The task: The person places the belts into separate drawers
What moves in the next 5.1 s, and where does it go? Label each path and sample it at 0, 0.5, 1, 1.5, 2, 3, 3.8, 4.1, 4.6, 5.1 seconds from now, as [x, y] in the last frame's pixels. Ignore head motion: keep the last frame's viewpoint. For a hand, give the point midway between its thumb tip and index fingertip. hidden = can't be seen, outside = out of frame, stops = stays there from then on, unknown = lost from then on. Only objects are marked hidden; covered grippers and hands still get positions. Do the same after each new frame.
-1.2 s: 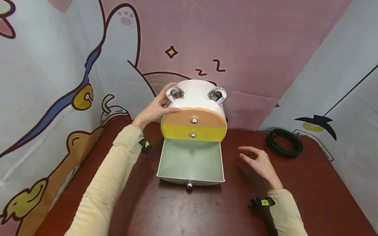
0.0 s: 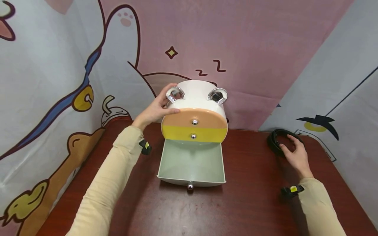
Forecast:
coiled black belt: [285, 142] [286, 144] [286, 144] [279, 146] [273, 151] [248, 153] [244, 152] [243, 152] [241, 153] [228, 158]
right hand: [291, 139] [304, 141] [305, 145] [297, 146] [290, 146] [263, 144] [259, 140] [258, 140] [256, 140] [243, 144]

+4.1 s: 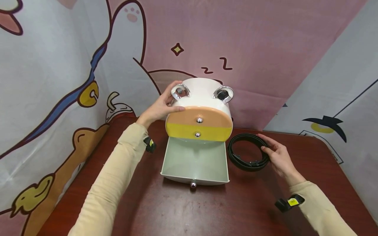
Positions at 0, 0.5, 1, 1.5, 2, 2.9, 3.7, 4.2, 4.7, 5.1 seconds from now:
coiled black belt: [248, 152] [246, 153] [233, 158] [222, 158] [210, 159] [196, 160] [200, 161] stops
left hand: [187, 95] [187, 95] [187, 95] [187, 95] [187, 95] [187, 95] [186, 93] [182, 91] [169, 94] [160, 100]
right hand: [263, 140] [261, 140] [248, 144] [238, 145] [224, 146] [208, 147] [222, 144] [240, 141] [261, 135] [270, 134]

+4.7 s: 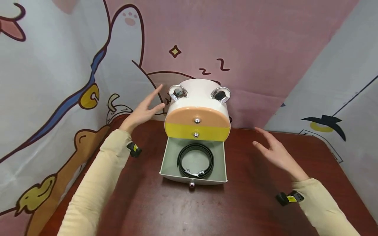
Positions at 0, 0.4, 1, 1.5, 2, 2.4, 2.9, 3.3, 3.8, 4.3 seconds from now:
pale green drawer with silver knob: [194, 162] [194, 162] [194, 162] [194, 162] [194, 162] [194, 162] [194, 162] [195, 160] [196, 155] [196, 149]
left hand: [167, 95] [158, 102] [162, 103] unknown
right hand: [258, 135] [267, 134] [250, 146] [224, 168] [208, 186] [199, 190] [198, 187] [198, 185] [197, 174] [197, 161]

